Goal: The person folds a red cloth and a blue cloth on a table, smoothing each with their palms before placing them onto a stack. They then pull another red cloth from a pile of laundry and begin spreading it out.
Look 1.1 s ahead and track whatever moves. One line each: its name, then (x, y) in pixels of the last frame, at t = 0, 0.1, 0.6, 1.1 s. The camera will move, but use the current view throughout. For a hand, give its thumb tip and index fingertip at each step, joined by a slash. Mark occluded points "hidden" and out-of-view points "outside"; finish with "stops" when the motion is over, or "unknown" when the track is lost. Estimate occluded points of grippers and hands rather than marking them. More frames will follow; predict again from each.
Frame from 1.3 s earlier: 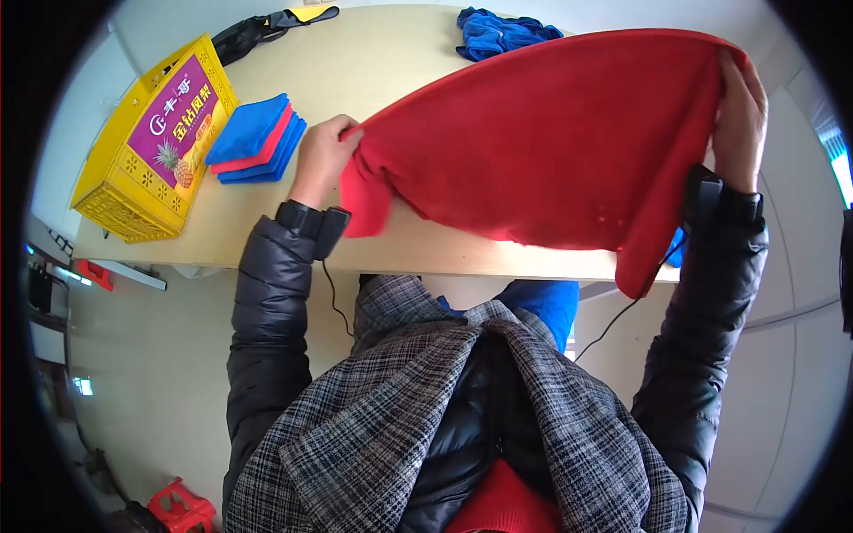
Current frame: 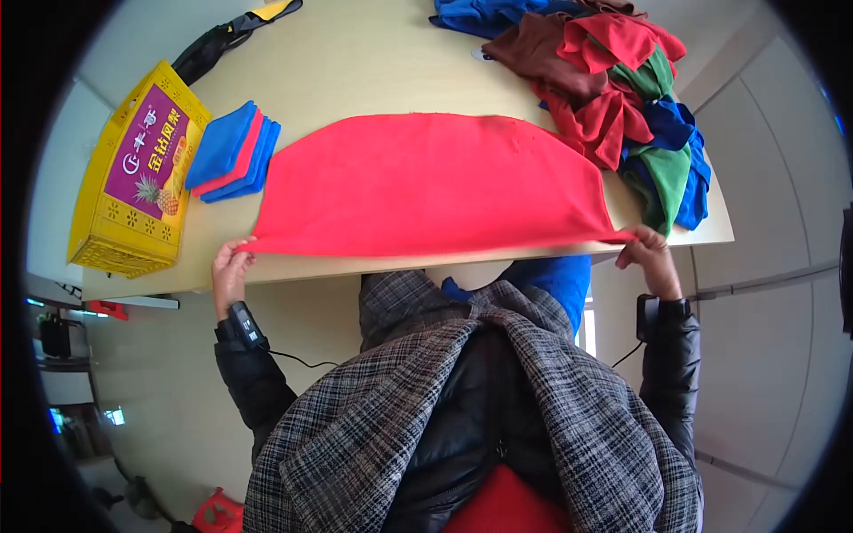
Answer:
red cloth: (433, 187) (429, 203) (426, 205) (430, 212)
left hand: (240, 248)/(242, 238) (243, 258)/(245, 247) (239, 197)/(246, 189) (224, 282)/(223, 277)
right hand: (630, 233)/(622, 230) (619, 250)/(610, 248) (606, 188)/(595, 180) (620, 244)/(614, 237)

